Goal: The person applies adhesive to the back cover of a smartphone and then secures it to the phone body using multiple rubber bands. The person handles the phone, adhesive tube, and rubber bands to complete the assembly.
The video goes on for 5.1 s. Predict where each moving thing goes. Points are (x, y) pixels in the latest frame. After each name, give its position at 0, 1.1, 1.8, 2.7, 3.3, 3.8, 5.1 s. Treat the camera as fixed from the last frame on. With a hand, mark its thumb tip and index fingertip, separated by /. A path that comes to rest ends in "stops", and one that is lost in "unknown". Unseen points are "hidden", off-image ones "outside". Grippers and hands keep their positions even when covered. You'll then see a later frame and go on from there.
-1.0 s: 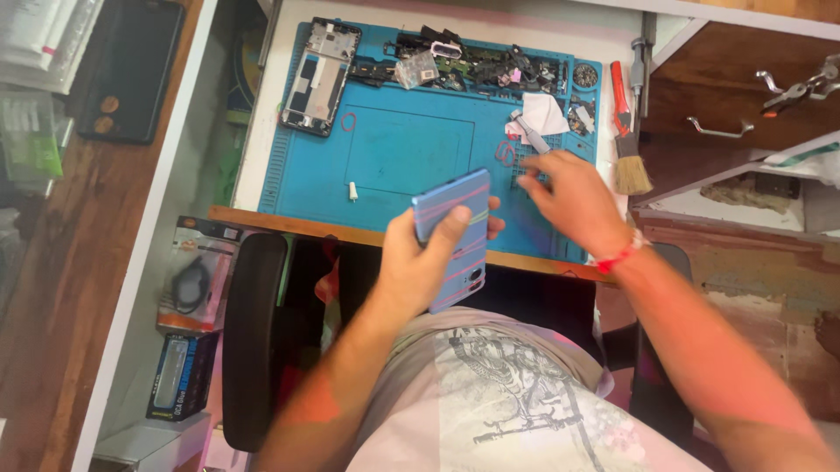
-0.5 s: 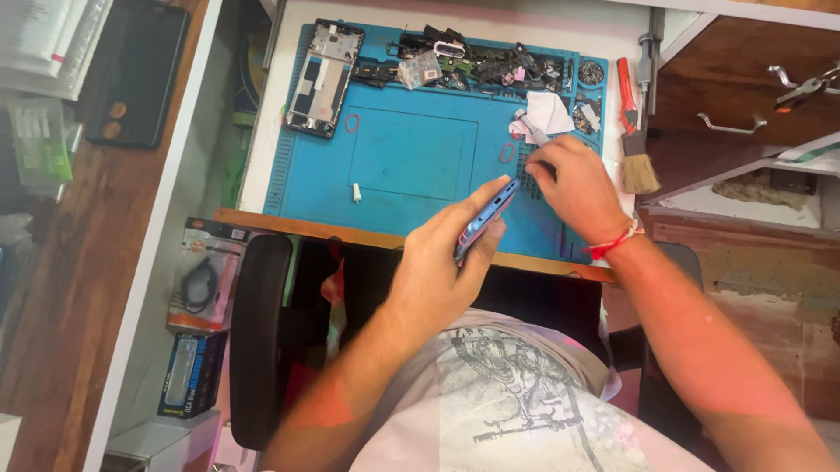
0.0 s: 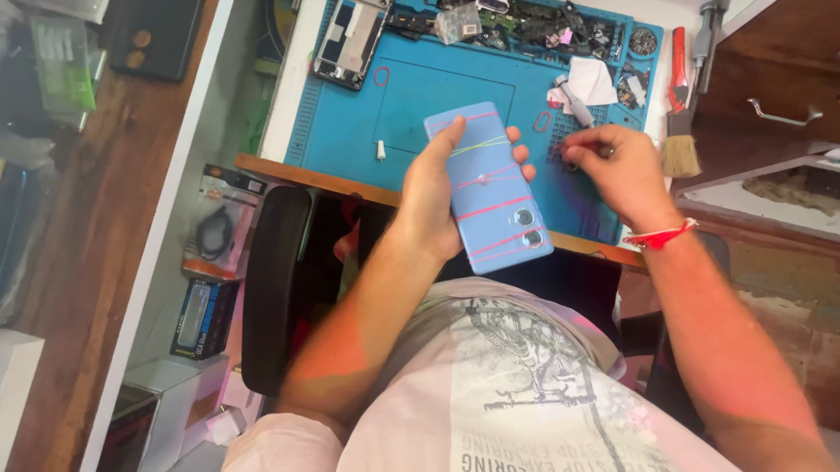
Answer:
light blue smartphone: (487, 187) (515, 204) (521, 212) (533, 145) (560, 181) (519, 176) (512, 168)
yellow rubber band: (572, 163) (568, 141) hidden (542, 167) (556, 182) (515, 183) (516, 168)
left hand: (458, 120)/(511, 132) (517, 139)/(559, 155) (524, 147)/(565, 160) (493, 57)/(561, 81) (526, 102)/(584, 113) (505, 109)/(548, 115) (523, 119)/(549, 121)
right hand: (570, 154)/(568, 142) (577, 152)/(568, 145) (571, 161)/(563, 158) (551, 273)/(563, 264) (571, 237)/(578, 222) (573, 213)/(578, 202) (559, 119)/(554, 123)

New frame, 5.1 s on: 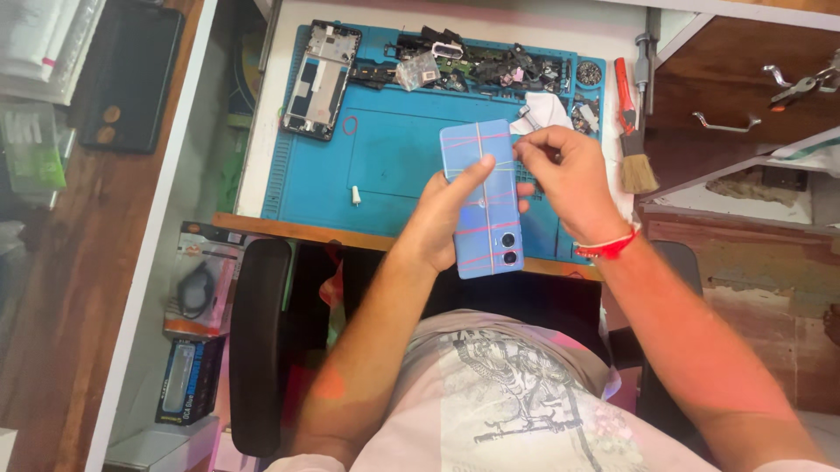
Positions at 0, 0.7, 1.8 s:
light blue smartphone: (482, 199) (489, 227) (499, 234)
yellow rubber band: (486, 199) (486, 227) (499, 236)
red rubber band: (516, 149) (548, 189) (585, 196)
left hand: (485, 155)/(511, 153) (490, 185)/(529, 184) (513, 206)/(540, 195)
right hand: (522, 149)/(518, 153) (596, 181)/(583, 190) (675, 206)/(652, 200)

